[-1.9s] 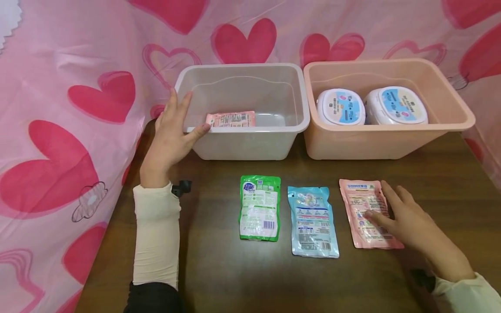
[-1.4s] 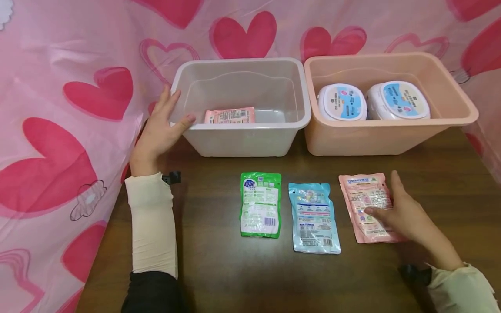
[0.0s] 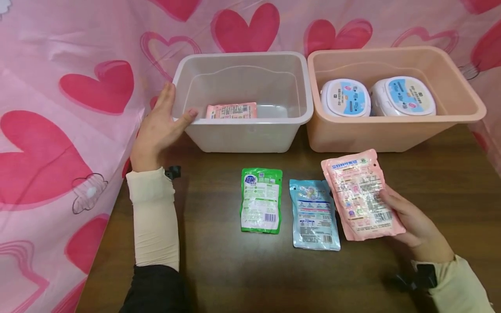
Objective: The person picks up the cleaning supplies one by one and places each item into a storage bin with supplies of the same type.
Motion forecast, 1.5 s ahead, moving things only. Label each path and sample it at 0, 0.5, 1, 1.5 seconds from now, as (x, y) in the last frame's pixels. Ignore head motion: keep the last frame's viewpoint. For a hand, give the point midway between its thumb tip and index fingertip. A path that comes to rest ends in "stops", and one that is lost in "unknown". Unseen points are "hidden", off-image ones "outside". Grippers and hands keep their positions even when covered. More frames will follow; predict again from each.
pink detergent pouch: (361, 195) (358, 181) (352, 160) (341, 118)
right hand: (374, 186) (368, 181) (361, 146) (348, 106)

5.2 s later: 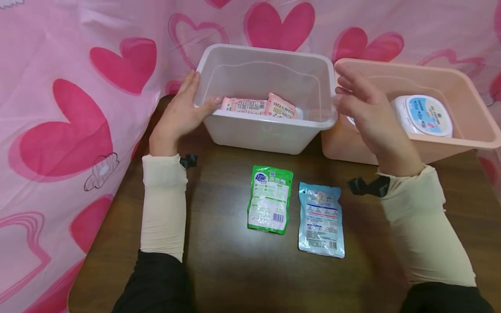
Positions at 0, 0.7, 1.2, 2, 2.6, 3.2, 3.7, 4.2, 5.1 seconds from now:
blue detergent pouch: (321, 219) (321, 219) (321, 219) (316, 218) (312, 220) (310, 216) (317, 209) (336, 195) (353, 172)
right hand: (337, 77) (335, 156) (341, 190) (354, 189) (338, 189) (326, 196) (321, 201) (341, 183) (358, 164)

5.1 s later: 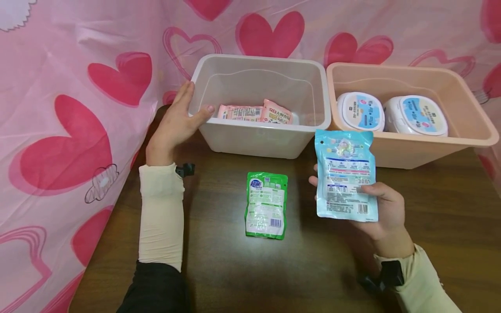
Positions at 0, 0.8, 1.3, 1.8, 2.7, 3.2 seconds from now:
blue detergent pouch: (345, 176) (343, 122) (324, 102) (317, 89) (310, 91) (306, 92)
right hand: (352, 166) (353, 109) (336, 86) (326, 75) (313, 76) (310, 76)

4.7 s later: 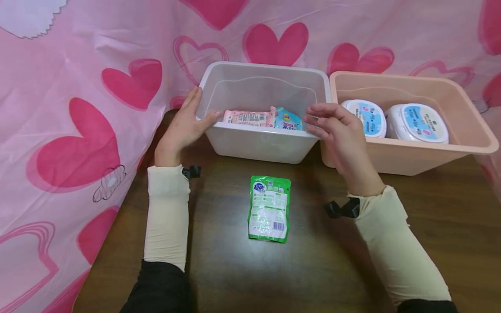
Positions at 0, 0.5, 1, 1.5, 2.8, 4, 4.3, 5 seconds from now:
right hand: (315, 109) (310, 169) (303, 174) (302, 181) (298, 189) (281, 205) (281, 206) (272, 198)

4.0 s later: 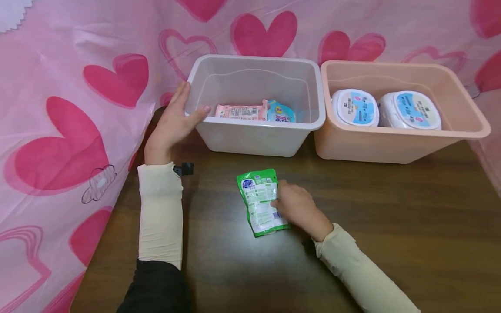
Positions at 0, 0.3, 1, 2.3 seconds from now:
green detergent pouch: (262, 203) (262, 202) (265, 201) (268, 182)
right hand: (276, 199) (276, 201) (266, 193) (271, 181)

